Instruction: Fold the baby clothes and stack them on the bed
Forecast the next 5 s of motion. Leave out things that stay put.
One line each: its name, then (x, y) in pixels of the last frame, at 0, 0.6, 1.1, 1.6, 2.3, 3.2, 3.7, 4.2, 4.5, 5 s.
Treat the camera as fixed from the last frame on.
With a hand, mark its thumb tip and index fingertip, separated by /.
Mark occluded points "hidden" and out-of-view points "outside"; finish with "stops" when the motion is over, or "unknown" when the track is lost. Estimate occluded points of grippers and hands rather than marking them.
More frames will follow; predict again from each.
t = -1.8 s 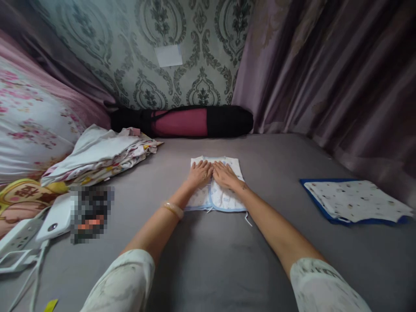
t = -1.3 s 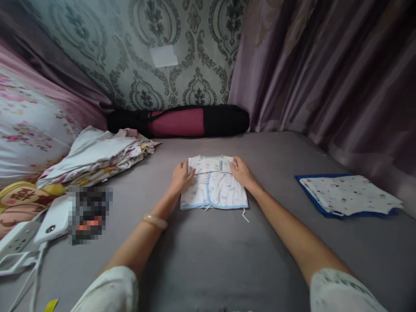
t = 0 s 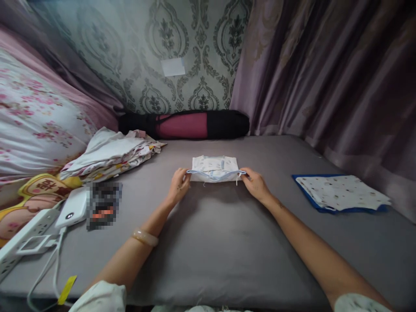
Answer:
left hand: (189, 174)/(194, 173) (192, 158)/(196, 156) (194, 157)/(196, 158) (193, 158)/(193, 157) (212, 164)/(210, 158) (207, 164)/(203, 157) (201, 164)/(198, 159) (197, 163)/(197, 159) stops
right hand: (241, 174)/(237, 172) (236, 157)/(234, 154) (235, 158)/(234, 158) (235, 157)/(235, 159) (213, 164)/(211, 158) (217, 164)/(217, 158) (226, 163)/(229, 157) (224, 163)/(228, 157) (218, 162)/(219, 156) (208, 164)/(208, 157)

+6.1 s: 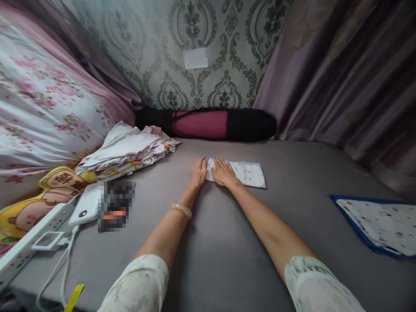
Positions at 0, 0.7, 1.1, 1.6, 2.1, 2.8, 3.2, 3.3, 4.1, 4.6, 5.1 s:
white patterned baby top with light blue trim: (234, 173) (234, 173) (234, 173) (234, 173) (234, 173) (241, 178) (241, 211) (239, 213) stops
left hand: (204, 161)/(207, 157) (214, 167)/(216, 161) (219, 172)/(219, 166) (218, 166)/(217, 166) (216, 162)/(218, 161) (213, 164)/(219, 157) (205, 211)/(219, 208) (203, 218)/(218, 213) (231, 200)/(228, 186) (228, 200)/(225, 187) (232, 203)/(229, 189)
right hand: (212, 168)/(215, 160) (224, 168)/(224, 158) (233, 170)/(231, 162) (243, 167)/(240, 165) (249, 166)/(245, 161) (264, 174)/(257, 170) (271, 219)/(257, 216) (273, 226)/(256, 221) (234, 202)/(230, 188) stops

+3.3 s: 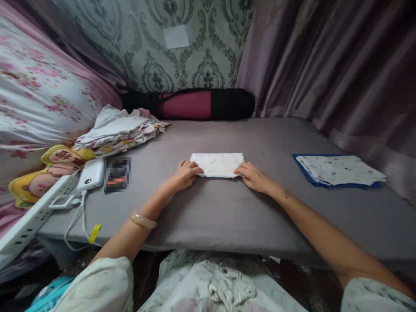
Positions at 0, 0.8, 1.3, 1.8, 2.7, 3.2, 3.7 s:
left hand: (192, 176)/(204, 173) (214, 163)/(213, 155) (212, 162)/(210, 155) (215, 165)/(213, 156) (211, 164)/(206, 156) (204, 163)/(199, 156) (198, 162)/(194, 154)
right hand: (246, 176)/(234, 175) (217, 164)/(215, 155) (215, 163)/(213, 155) (218, 164)/(215, 155) (223, 164)/(225, 155) (230, 162)/(232, 154) (212, 162)/(212, 154)

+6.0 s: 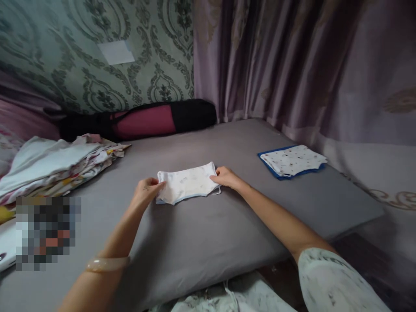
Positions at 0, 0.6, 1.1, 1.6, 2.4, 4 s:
white patterned baby top with light blue trim: (187, 183) (248, 163) (302, 150) (302, 152) (294, 154) hidden
left hand: (167, 183)/(162, 186) (225, 155)/(222, 160) (276, 150)/(275, 153) (279, 156)/(278, 157) (282, 162)/(271, 153) (177, 177)/(177, 179)
right hand: (211, 178)/(214, 180) (270, 159)/(270, 161) (324, 141)/(321, 141) (323, 143)/(321, 142) (313, 147)/(316, 145) unknown

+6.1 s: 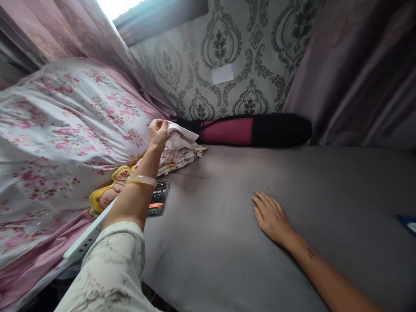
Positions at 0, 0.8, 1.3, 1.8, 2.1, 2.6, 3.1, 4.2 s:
plain white long-sleeved baby shirt: (176, 137) (259, 185) (270, 178) (291, 210) (286, 220) (283, 214) (292, 222) (288, 212)
left hand: (167, 120)/(166, 123) (265, 151)/(259, 155) (267, 173)/(266, 172) (246, 163)/(239, 159) (248, 176)/(246, 172) (240, 175)/(239, 172) (251, 186)/(252, 182) (252, 171)/(252, 171)
right hand: (257, 208)/(251, 199) (271, 196)/(269, 189) (282, 194)/(275, 190) (316, 194)/(310, 198) (323, 201)/(319, 205) (319, 198)/(315, 201) (322, 201)/(316, 198) (323, 184)/(314, 178)

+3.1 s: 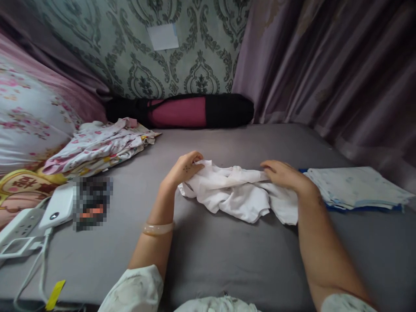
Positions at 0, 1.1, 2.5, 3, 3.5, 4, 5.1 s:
plain white long-sleeved baby shirt: (235, 191) (230, 182) (220, 126) (213, 134) (218, 125) (214, 137) (213, 209)
left hand: (203, 166)/(204, 163) (201, 152)/(202, 152) (173, 80)/(170, 82) (175, 74)/(173, 76) (166, 69)/(171, 74) (142, 62)/(146, 55) (191, 156)/(192, 158)
right hand: (257, 168)/(254, 167) (256, 154)/(251, 150) (256, 81)/(254, 87) (267, 62)/(263, 71) (266, 63)/(263, 73) (283, 61)/(272, 56) (230, 157)/(231, 158)

